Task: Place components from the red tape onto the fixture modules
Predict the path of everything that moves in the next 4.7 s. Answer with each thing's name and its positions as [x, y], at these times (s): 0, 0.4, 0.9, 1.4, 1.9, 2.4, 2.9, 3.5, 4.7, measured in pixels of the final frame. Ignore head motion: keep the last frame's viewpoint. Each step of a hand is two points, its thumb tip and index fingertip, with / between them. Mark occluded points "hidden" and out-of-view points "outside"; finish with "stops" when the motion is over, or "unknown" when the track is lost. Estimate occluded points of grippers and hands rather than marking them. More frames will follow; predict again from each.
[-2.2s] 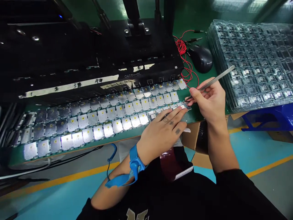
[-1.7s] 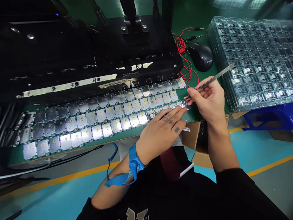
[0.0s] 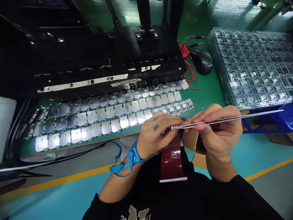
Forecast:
metal tweezers: [231, 119] [232, 119] [233, 118] [220, 82] [216, 81] [216, 82] [220, 94] [230, 90] [203, 76]
red component tape: [172, 156] [171, 158] [169, 157] [175, 154] [180, 155] [180, 156] [180, 156] [181, 155] [174, 155]
left hand: [178, 126]/[183, 125] [177, 126]/[183, 125] [177, 126]/[183, 125] [187, 126]/[190, 125] [190, 125]/[188, 122] [188, 124]/[188, 122] [188, 124]/[189, 122] [189, 124]/[191, 123] [185, 123]/[187, 122]
right hand: [192, 128]/[207, 121] [190, 129]/[207, 120] [192, 127]/[207, 124] [203, 85]/[209, 86] [198, 86]/[202, 88] [196, 87]/[202, 89] [193, 100]/[201, 97] [213, 94]/[217, 93] [188, 84]/[192, 82]

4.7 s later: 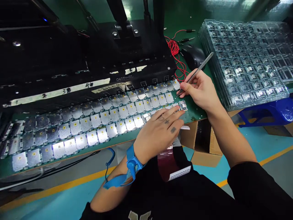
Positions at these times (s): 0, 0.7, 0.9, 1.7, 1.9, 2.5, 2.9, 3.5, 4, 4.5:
metal tweezers: [195, 75] [195, 74] [196, 75] [197, 77] [198, 78] [199, 80] [198, 78] [221, 81] [214, 83] [214, 85]
red component tape: [168, 162] [168, 163] [167, 163] [167, 162] [167, 163] [168, 162] [168, 162] [167, 164] [174, 162] [175, 162]
right hand: [179, 85]/[184, 81] [178, 85]/[184, 82] [179, 87]/[184, 83] [180, 90]/[185, 85] [181, 93]/[185, 87] [179, 96]/[186, 89] [179, 96]/[186, 88] [196, 87]/[203, 87] [191, 91]/[198, 91] [190, 96]/[197, 93]

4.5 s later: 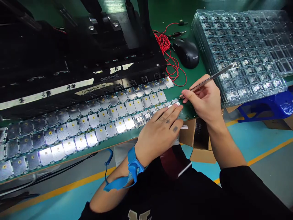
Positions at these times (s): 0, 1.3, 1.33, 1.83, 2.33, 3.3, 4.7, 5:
metal tweezers: [206, 81] [216, 82] [217, 81] [191, 125] [255, 27] hidden hidden hidden
red component tape: [171, 162] [171, 163] [171, 162] [163, 175] [227, 44] [199, 62] stops
left hand: [178, 126]/[180, 122] [179, 126]/[180, 122] [179, 126]/[180, 121] [152, 139]/[155, 138] [121, 168]/[127, 162] unknown
right hand: [181, 94]/[190, 91] [198, 84]/[203, 85] [201, 83]/[205, 84] [166, 151]/[184, 140] [229, 59]/[248, 53] [229, 48]/[247, 32] unknown

